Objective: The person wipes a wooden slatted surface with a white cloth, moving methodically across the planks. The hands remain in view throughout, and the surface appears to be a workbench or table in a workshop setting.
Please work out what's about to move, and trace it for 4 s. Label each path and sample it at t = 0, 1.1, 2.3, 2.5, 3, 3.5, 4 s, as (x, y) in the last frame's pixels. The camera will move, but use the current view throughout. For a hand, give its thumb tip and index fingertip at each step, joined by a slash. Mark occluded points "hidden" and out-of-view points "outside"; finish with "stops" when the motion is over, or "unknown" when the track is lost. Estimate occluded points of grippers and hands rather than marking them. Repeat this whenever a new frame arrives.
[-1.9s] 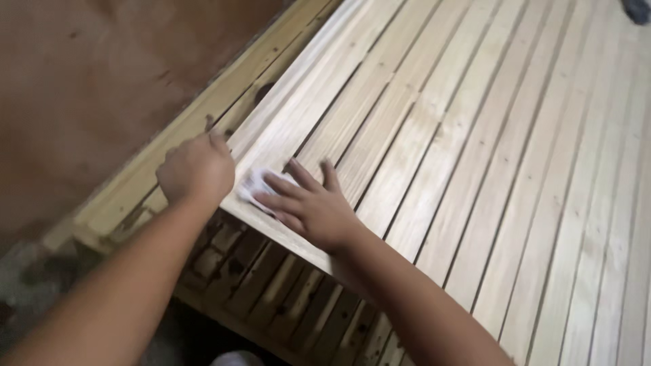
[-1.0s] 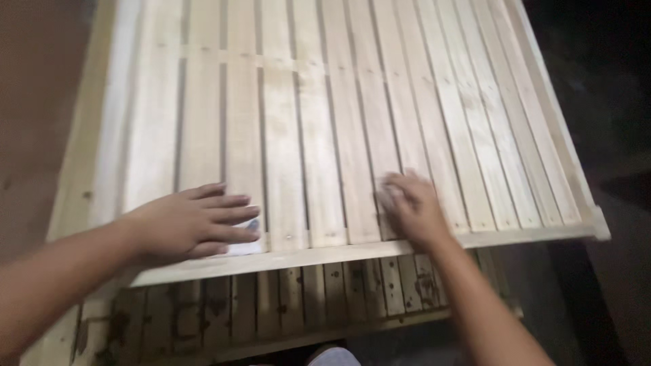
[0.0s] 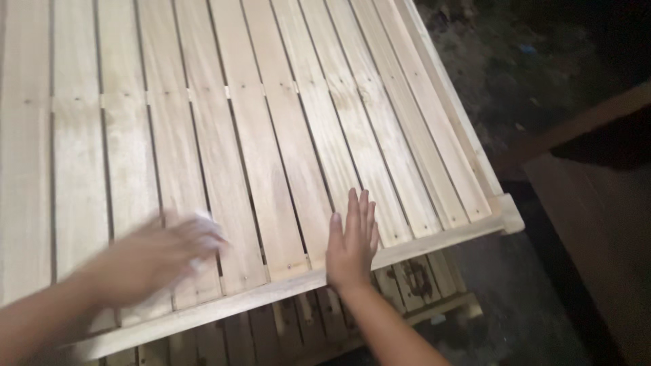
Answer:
sandpaper sheet, white on one side and orange on the other: (198, 239) (242, 85) hidden hidden (277, 279) hidden hidden
left hand: (202, 249)/(225, 225) (248, 89)/(245, 63) (238, 250)/(234, 197) (238, 243)/(233, 192) (251, 334)/(278, 294) (249, 281)/(267, 258) (283, 242)/(288, 228)
right hand: (336, 214)/(354, 188) (288, 170)/(294, 142) (295, 154)/(303, 128) (293, 183)/(302, 152) (305, 246)/(305, 216) (333, 264)/(353, 236) (349, 293)/(356, 269)

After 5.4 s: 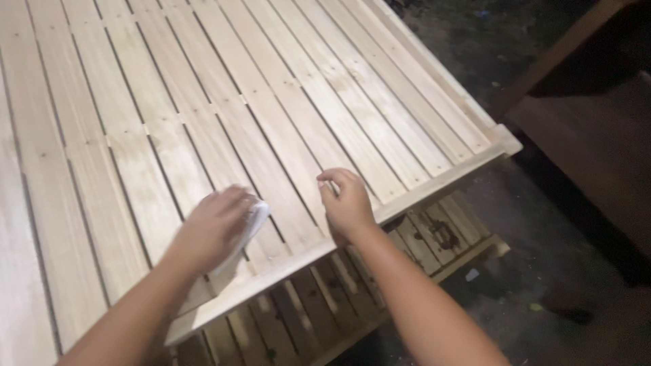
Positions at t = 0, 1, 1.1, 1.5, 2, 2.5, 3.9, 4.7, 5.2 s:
sandpaper sheet, white on one side and orange on the other: (244, 229) (197, 94) (206, 111) (251, 217) (202, 190) (165, 108) (262, 229) (226, 151) (221, 129)
left hand: (242, 220)/(251, 197) (198, 93)/(185, 70) (207, 111)/(194, 89) (261, 227)/(252, 193) (236, 183)/(223, 157) (196, 101)/(181, 82) (284, 248)/(281, 219) (257, 159)/(246, 132) (244, 139)/(235, 113)
right hand: (322, 184)/(321, 178) (287, 167)/(293, 143) (286, 166)/(292, 142) (277, 164)/(282, 138) (264, 145)/(269, 118) (267, 148)/(273, 121) (268, 143)/(271, 119) (278, 139)/(275, 118) (282, 146)/(274, 125)

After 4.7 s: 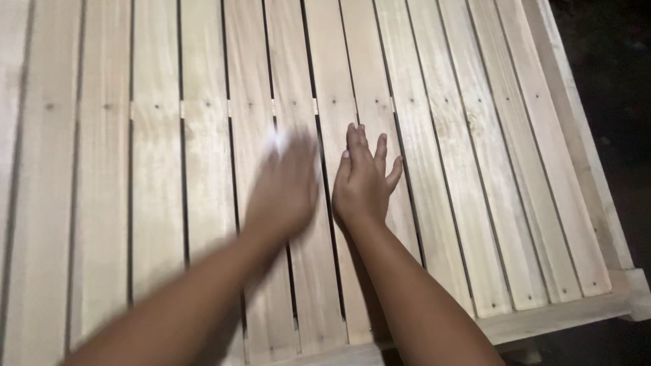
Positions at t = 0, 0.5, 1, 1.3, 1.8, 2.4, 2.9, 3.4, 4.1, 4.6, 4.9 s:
sandpaper sheet, white on one side and orange on the other: (281, 147) (285, 112) (260, 169) (267, 208) (278, 272) (291, 342) (291, 342) (314, 340) (357, 335) (233, 247) (242, 264)
left hand: (313, 175)/(312, 137) (307, 139)/(308, 102) (269, 211)/(270, 173) (240, 302)/(235, 247) (198, 315)/(198, 279) outside/(270, 355) (304, 334)/(306, 326) (316, 339)/(318, 333) (338, 317)/(339, 291) (204, 289)/(201, 268) (242, 278)/(260, 236)
right hand: (346, 156)/(352, 127) (347, 165)/(348, 134) (349, 159)/(349, 130) (352, 153)/(351, 126) (342, 153)/(348, 128) (369, 315)/(379, 282) outside outside/(400, 365) (381, 322)/(383, 301) (348, 234)/(350, 221) (315, 191)/(317, 180)

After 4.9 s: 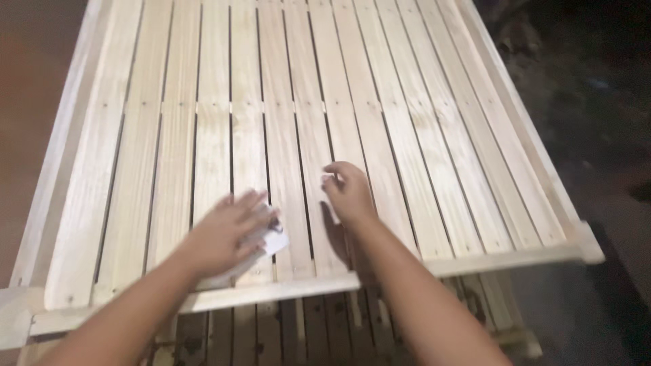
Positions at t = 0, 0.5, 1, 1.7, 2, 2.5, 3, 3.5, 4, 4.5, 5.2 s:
sandpaper sheet, white on one side and orange on the other: (264, 239) (248, 164) (236, 144) (230, 103) (222, 101) (222, 103) (224, 100) (249, 103) (269, 157) (265, 210) (220, 197)
left hand: (267, 241)/(281, 210) (249, 149)/(247, 126) (236, 137)/(234, 113) (235, 103)/(222, 78) (240, 120)/(232, 96) (237, 127)/(232, 120) (238, 108)/(222, 103) (237, 117)/(240, 126) (229, 156)/(249, 159) (81, 219)/(65, 231) (74, 211)/(69, 234)
right hand: (324, 178)/(326, 172) (280, 161)/(290, 137) (284, 162)/(295, 137) (286, 166)/(298, 141) (284, 165)/(296, 140) (286, 163)/(297, 138) (288, 163)/(299, 138) (291, 162)/(303, 138) (276, 151)/(268, 146) (243, 218)/(230, 202) (198, 217)/(179, 202)

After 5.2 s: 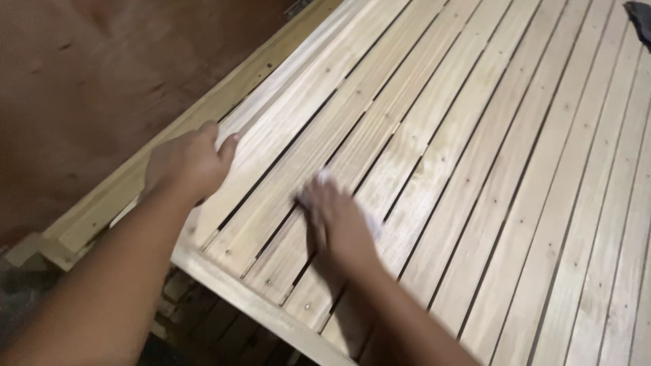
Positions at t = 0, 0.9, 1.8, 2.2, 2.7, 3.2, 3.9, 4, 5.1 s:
sandpaper sheet, white on one side and orange on the other: (339, 205) (306, 239) (302, 200) (318, 213) (315, 240) (322, 258) (297, 247) (344, 214) (359, 186)
left hand: (235, 138)/(213, 149) (237, 129)/(216, 133) (239, 131)/(218, 139) (255, 171)/(242, 117) (260, 194)/(243, 164) (254, 194)/(242, 168) (249, 193)/(238, 170) (248, 193)/(238, 169) (251, 200)/(237, 173)
right hand: (315, 215)/(309, 188) (283, 267)/(269, 233) (281, 217)/(274, 183) (296, 224)/(288, 192) (292, 258)/(278, 223) (300, 280)/(279, 251) (270, 269)/(251, 243) (315, 211)/(298, 196) (335, 179)/(331, 154)

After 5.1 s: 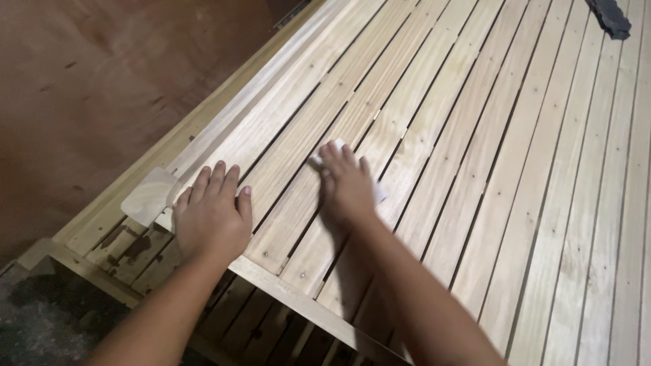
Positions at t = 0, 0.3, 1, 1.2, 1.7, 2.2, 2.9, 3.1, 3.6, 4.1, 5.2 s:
sandpaper sheet, white on one side and orange on the other: (346, 173) (316, 204) (333, 164) (323, 225) (330, 211) (335, 162) (327, 186) (336, 124) (285, 182) (246, 210) (288, 144)
left hand: (246, 190)/(233, 167) (244, 191)/(233, 168) (242, 195)/(229, 170) (243, 196)/(230, 171) (242, 205)/(226, 171) (252, 200)/(249, 165) (252, 204)/(248, 170) (251, 205)/(247, 172) (226, 178)/(224, 147) (194, 164)/(187, 174) (194, 166)/(186, 182)
right hand: (323, 167)/(318, 145) (296, 208)/(297, 178) (297, 158)/(322, 132) (286, 230)/(311, 194) (314, 213)/(322, 183) (324, 164)/(338, 135) (309, 188)/(324, 157) (326, 123)/(344, 98) (285, 189)/(287, 157) (246, 228)/(240, 196) (274, 155)/(270, 133)

